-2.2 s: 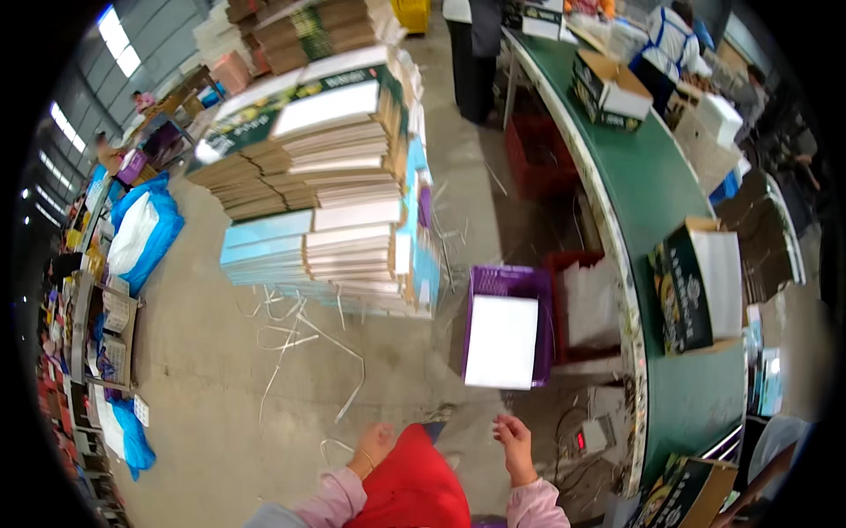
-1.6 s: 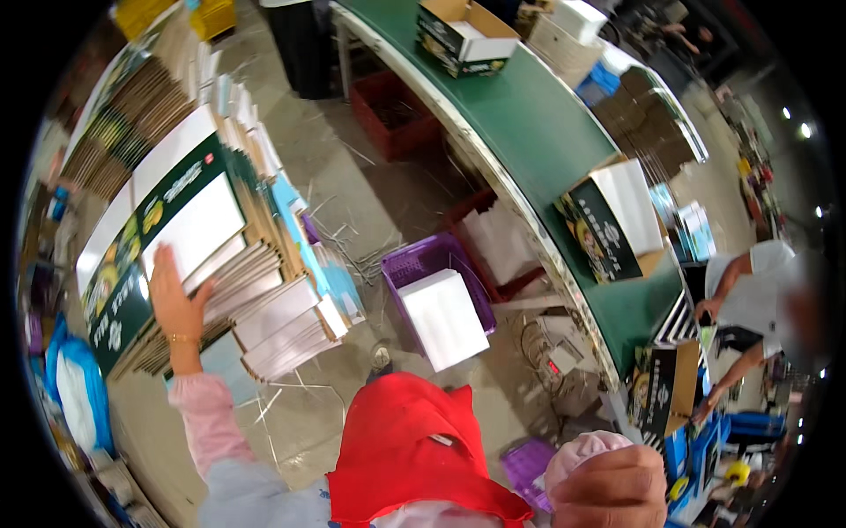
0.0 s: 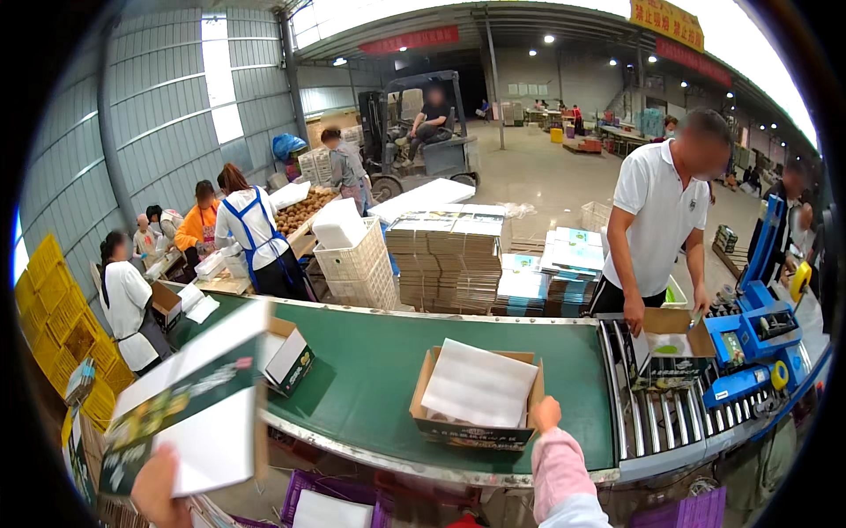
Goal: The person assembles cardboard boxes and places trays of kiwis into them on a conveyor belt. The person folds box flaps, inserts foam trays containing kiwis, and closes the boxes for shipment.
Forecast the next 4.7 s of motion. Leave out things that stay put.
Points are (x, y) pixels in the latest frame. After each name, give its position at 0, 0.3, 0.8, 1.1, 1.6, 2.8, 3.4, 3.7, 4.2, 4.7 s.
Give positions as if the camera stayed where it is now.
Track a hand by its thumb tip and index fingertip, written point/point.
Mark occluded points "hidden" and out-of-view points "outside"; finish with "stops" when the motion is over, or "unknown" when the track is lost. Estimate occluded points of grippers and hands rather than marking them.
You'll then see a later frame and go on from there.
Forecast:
green and white printed cardboard box: (188, 403) (343, 382) (387, 427) (385, 416) (395, 398) (381, 371) (405, 381) (406, 394) (416, 390) (404, 409)
open kiwi box with white foam sheet: (476, 395) (527, 404) (472, 362) stops
left hand: (172, 487)/(163, 465) (359, 393)/(364, 384) (366, 468)/(373, 432) (318, 461)/(319, 429) (321, 410)/(323, 409) (361, 414)/(360, 366) (365, 392)/(381, 361) (357, 453)/(381, 439) (369, 362)/(356, 355) (345, 412)/(343, 405)
right hand: (528, 404)/(536, 405) (596, 420)/(603, 417) (459, 447)/(460, 444) (468, 431)/(477, 425) (500, 418)/(505, 412) (404, 398)/(398, 378) (431, 397)/(441, 370) (432, 405)/(432, 384) (422, 427)/(435, 395) (460, 381)/(470, 383)

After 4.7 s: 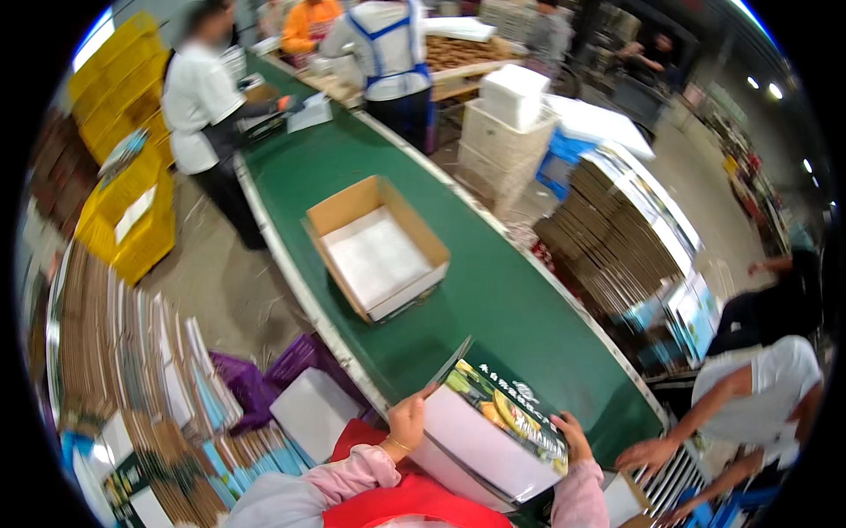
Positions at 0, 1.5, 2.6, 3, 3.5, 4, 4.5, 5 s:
green and white printed cardboard box: (492, 429) (296, 481) outside outside hidden (95, 445) (80, 352) (108, 253)
left hand: (430, 397)/(431, 381) (275, 517)/(294, 516) unknown
right hand: (553, 415)/(555, 413) (341, 483)/(337, 446) outside outside outside (104, 450)/(106, 437) (90, 355)/(95, 344) (102, 263)/(113, 258)

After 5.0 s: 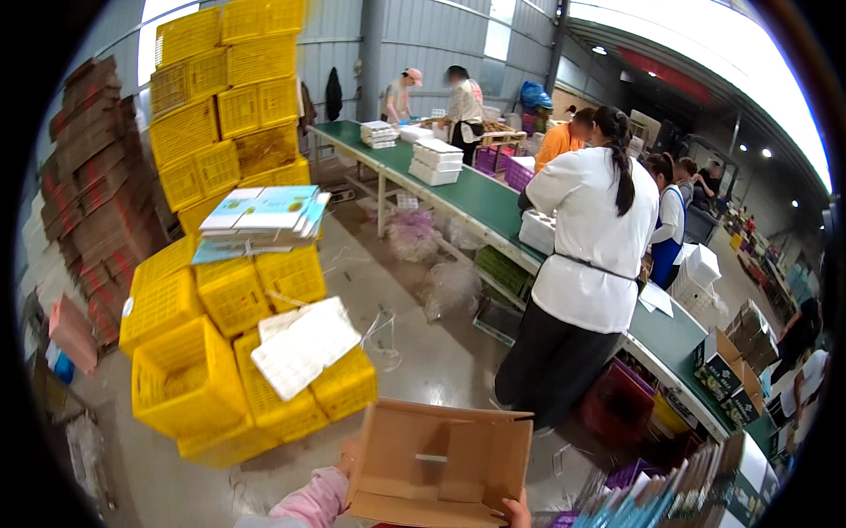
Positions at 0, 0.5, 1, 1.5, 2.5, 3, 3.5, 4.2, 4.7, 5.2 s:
green and white printed cardboard box: (440, 465) (416, 282) (475, 207) (488, 206) (491, 193) (496, 185) stops
kiwi trays covered with white foam sheet: (438, 153) (438, 153) (438, 153) (438, 153) (443, 151) (447, 151) (446, 161) (464, 142) (489, 179) (508, 155)
right hand: (505, 498)/(512, 481) (468, 316)/(467, 309) (504, 226)/(506, 226) (505, 237)/(509, 236) (448, 176)/(454, 193) (446, 174)/(453, 191) (451, 175)/(450, 190) (467, 161)/(474, 172) (499, 194)/(505, 213) (530, 213)/(534, 224)

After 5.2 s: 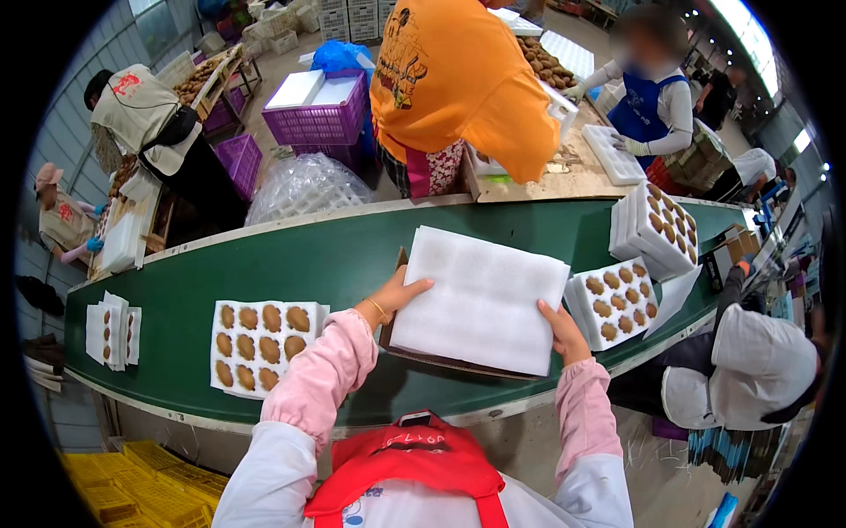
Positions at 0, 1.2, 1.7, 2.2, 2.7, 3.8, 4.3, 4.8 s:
green and white printed cardboard box: (465, 330) (463, 330) (473, 327) (524, 260) (573, 260) stops
kiwi trays covered with white foam sheet: (478, 300) (460, 326) (473, 327) (523, 268) (576, 262) stops
green and white printed cardboard box: hidden hidden hidden hidden hidden (772, 462) (681, 452) (572, 395)
left hand: (433, 282)/(428, 272) (416, 349)/(412, 341) (395, 356)/(393, 353) (461, 295)/(460, 291) (454, 286)/(454, 279) (754, 455)/(759, 458) (620, 508)/(625, 498) (510, 445)/(497, 431)
right hand: (538, 302)/(537, 294) (479, 349)/(477, 320) (513, 372)/(522, 356) (579, 427)/(607, 413) outside (694, 524)/(693, 515) (731, 427)/(727, 412) (614, 290)/(609, 286)

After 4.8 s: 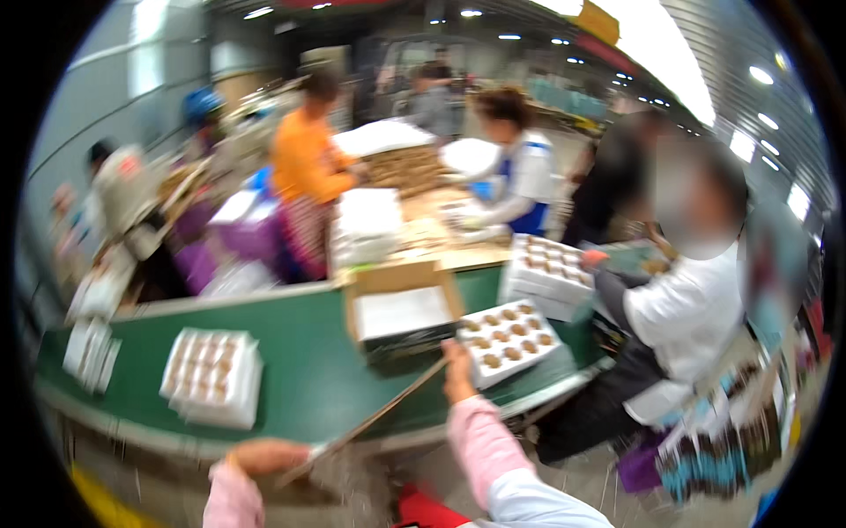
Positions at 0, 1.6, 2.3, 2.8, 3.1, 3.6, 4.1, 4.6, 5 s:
green and white printed cardboard box: (370, 420) (324, 419) (341, 397) (335, 409) (273, 373) stops
white foam trays of kiwis: (209, 371) (209, 371) (209, 371) (208, 369) (219, 385) (227, 384) (224, 385) (212, 356) (260, 322)
left hand: (301, 453)/(310, 453) (287, 409)/(282, 405) (308, 414)/(317, 415) (315, 408)/(318, 399) (279, 392)/(278, 379) (186, 387)/(192, 397) (186, 385)/(200, 393) (169, 360)/(188, 364) (234, 338)/(256, 339)
right hand: (452, 338)/(454, 338) (391, 417)/(398, 402) (416, 433)/(404, 430) (251, 369)/(265, 380) (257, 389)/(268, 397) (257, 371)/(268, 378) (261, 363)/(274, 378) (255, 331)/(264, 339) (373, 332)/(369, 338)

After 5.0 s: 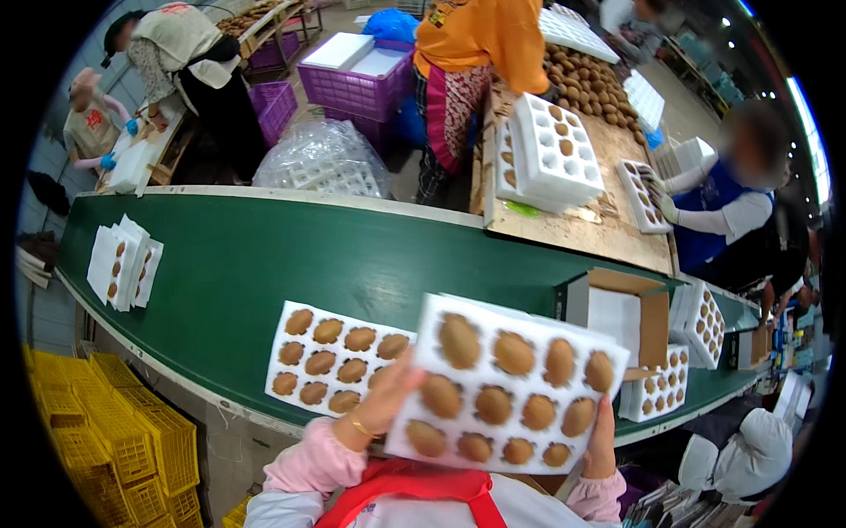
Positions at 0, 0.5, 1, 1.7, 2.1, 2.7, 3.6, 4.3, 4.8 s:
green and white printed cardboard box: (470, 418) (470, 418) (470, 418) (470, 418) (539, 440) (596, 418) stops
white foam trays of kiwis: (505, 393) (523, 429) (521, 437) (499, 420) (514, 427) (591, 420) stops
left hand: (422, 369)/(441, 348) (469, 404)/(475, 398) (460, 430)/(465, 427) (487, 419)/(497, 391) (450, 447)/(437, 407) (421, 395)/(420, 379) outside outside outside
right hand: (602, 394)/(580, 377) (589, 442)/(579, 427) (579, 424)/(571, 418) (548, 394)/(559, 377) (571, 432)/(591, 419) (574, 452)/(580, 441) outside (666, 504)/(659, 495) (536, 484)/(519, 460)

